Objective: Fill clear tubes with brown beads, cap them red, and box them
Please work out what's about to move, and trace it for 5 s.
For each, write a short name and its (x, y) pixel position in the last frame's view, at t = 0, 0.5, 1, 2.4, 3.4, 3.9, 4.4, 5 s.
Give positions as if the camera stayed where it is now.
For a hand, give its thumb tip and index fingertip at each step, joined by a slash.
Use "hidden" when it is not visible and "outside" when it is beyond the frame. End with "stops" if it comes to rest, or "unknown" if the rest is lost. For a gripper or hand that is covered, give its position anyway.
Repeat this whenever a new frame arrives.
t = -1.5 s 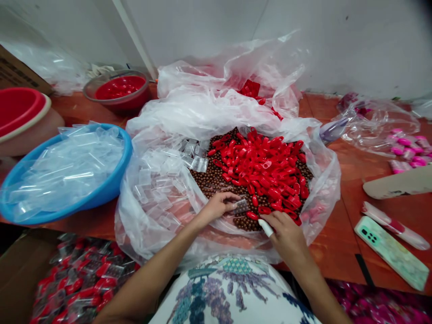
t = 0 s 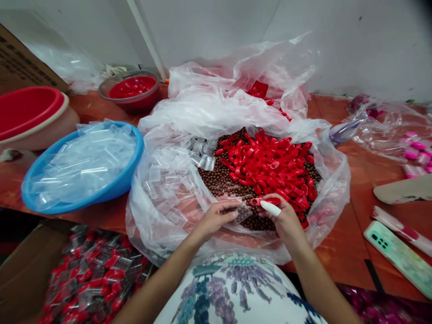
clear plastic tube: (244, 212) (243, 211) (242, 213) (241, 226) (223, 237) stops
red plastic cap: (256, 202) (250, 203) (246, 204) (241, 214) (226, 227) stops
clear plastic tube: hidden hidden hidden hidden (211, 172) (234, 193) (243, 195) (240, 198)
red plastic cap: hidden hidden hidden hidden hidden hidden (261, 200) (258, 191)
left hand: (240, 215)/(244, 205) (239, 213)/(243, 202) (241, 212)/(243, 198) (236, 203)/(242, 198) (212, 177)/(217, 169) (230, 202)/(241, 197) (240, 202)/(248, 189) (237, 206)/(244, 192)
right hand: (263, 204)/(264, 198) (259, 214)/(250, 199) (253, 213)/(254, 195) (238, 230)/(238, 205) (254, 207)/(239, 197) (272, 200)/(259, 188) (272, 204)/(263, 195) (260, 195)/(260, 187)

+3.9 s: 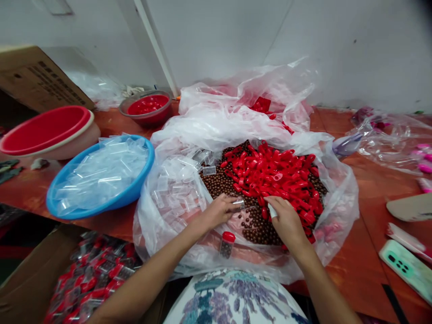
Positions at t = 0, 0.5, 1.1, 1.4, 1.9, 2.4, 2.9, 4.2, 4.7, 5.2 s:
clear plastic tube: (238, 204) (247, 206) (244, 209) (245, 212) (246, 214) (245, 215) (244, 217) (244, 233) (242, 237) (226, 248)
red plastic cap: hidden (265, 212) (263, 202) (258, 204) (259, 204) (260, 204) (252, 211) (247, 221) (243, 225) (238, 233)
left hand: (234, 213)/(245, 208) (244, 213)/(252, 201) (241, 217)/(248, 203) (241, 220)/(245, 204) (243, 222)/(247, 206) (245, 225)/(245, 208) (247, 226)/(244, 211) (237, 208)/(250, 208) (239, 216)/(244, 208) (182, 209)/(195, 201)
right hand: (276, 212)/(263, 199) (276, 217)/(267, 206) (264, 207)/(264, 199) (261, 211)/(256, 199) (264, 213)/(262, 197) (264, 214)/(262, 200) (251, 228)/(253, 205) (245, 242)/(251, 208) (242, 240)/(242, 218) (221, 264)/(215, 232)

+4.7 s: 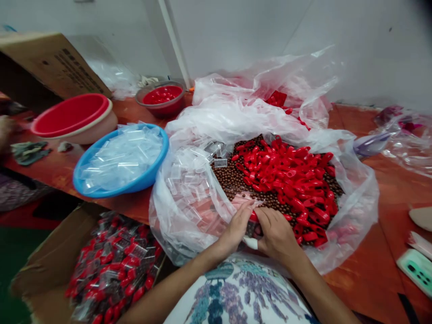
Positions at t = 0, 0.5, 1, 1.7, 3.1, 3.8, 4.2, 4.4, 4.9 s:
clear plastic tube: (251, 229) (235, 237) (237, 241) stops
red plastic cap: (253, 217) (247, 225) (242, 232) stops
clear plastic tube: hidden hidden (203, 192) (258, 207) (264, 209) (260, 209) (253, 216) (254, 217) (240, 208)
red plastic cap: hidden hidden hidden (297, 210) (272, 203) (267, 202) (258, 206) (256, 207) (243, 196)
left hand: (250, 207)/(255, 201) (194, 197)/(206, 191) (210, 195)/(211, 190) (259, 209)/(260, 203) (266, 217)/(266, 203) (264, 214)/(264, 204) (247, 192)/(267, 205) (248, 194)/(266, 207) (232, 187)/(250, 192)
right hand: (252, 231)/(253, 210) (231, 251)/(226, 221) (257, 191)/(249, 180) (302, 207)/(301, 194) (278, 208)/(272, 198) (261, 220)/(266, 196) (254, 225)/(255, 201) (253, 225)/(253, 201) (277, 211)/(266, 203)

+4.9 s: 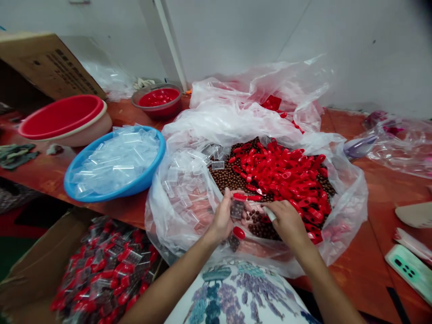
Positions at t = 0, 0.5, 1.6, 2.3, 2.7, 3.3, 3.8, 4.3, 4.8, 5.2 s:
clear plastic tube: (237, 210) (238, 214) (242, 216) (245, 224) (233, 231) (228, 237) (230, 235) (224, 243) (230, 230) (220, 234)
red plastic cap: (240, 197) (244, 203) (248, 205) (247, 213) (235, 218) (228, 223) (231, 223) (224, 223) (222, 221) (211, 228)
left hand: (229, 189)/(246, 193) (239, 197)/(248, 203) (243, 197)/(251, 204) (247, 204)/(253, 203) (225, 208)/(238, 206) (229, 230)/(232, 213) (236, 233)/(223, 206) (224, 228)/(226, 211) (198, 219)/(199, 212) (237, 198)/(233, 194)
right hand: (273, 212)/(262, 204) (265, 213)/(256, 211) (277, 214)/(269, 210) (245, 228)/(248, 206) (234, 239)/(234, 213) (229, 247)/(229, 214) (235, 239)/(231, 215) (226, 247)/(224, 221) (238, 236)/(231, 222) (239, 240)/(226, 227)

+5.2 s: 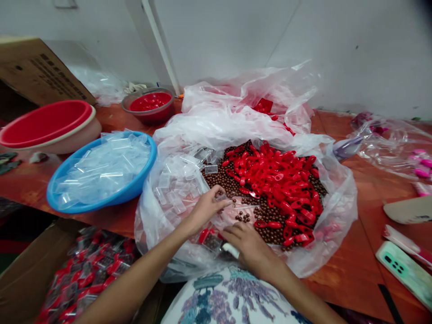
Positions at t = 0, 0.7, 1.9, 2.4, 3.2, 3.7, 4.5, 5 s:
clear plastic tube: (220, 195) (252, 210) (261, 217) (259, 215) (259, 219) (244, 226) (241, 235) (213, 248)
red plastic cap: hidden (269, 219) (265, 203) (269, 206) (264, 213) (247, 213) (244, 224) (211, 235)
left hand: (230, 203)/(226, 198) (256, 213)/(250, 211) (260, 220)/(255, 215) (255, 218)/(250, 214) (255, 223)/(248, 217) (240, 207)/(254, 217) (240, 214)/(251, 228) (181, 210)/(183, 208)
right hand: (233, 247)/(220, 234) (286, 232)/(271, 214) (272, 216)/(270, 205) (271, 217)/(272, 200) (259, 229)/(263, 205) (253, 234)/(256, 211) (243, 242)/(243, 217) (218, 256)/(215, 226)

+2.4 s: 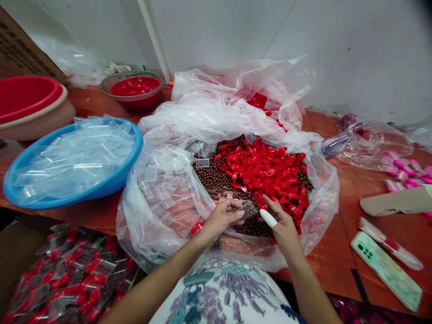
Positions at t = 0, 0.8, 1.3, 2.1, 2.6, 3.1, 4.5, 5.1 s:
clear plastic tube: (249, 210) (249, 214) (235, 221) (231, 230) (203, 243) (216, 240) (216, 240) hidden
red plastic cap: (259, 201) (254, 208) (238, 209) (234, 219) (200, 231) (215, 228) (215, 228) hidden
clear plastic tube: hidden hidden hidden hidden hidden hidden (237, 210) (256, 213)
left hand: (246, 213)/(241, 209) (245, 218)/(239, 212) (232, 202)/(244, 212) (231, 209)/(241, 222) (169, 206)/(171, 203) (194, 193)/(195, 186) (236, 208)/(239, 206) (252, 211)/(256, 205)
right hand: (262, 212)/(262, 195) (250, 223)/(254, 201) (243, 229)/(247, 206) (233, 236)/(234, 212) (207, 251)/(205, 221) (277, 215)/(266, 201) (243, 243)/(235, 237) (294, 217)/(287, 211)

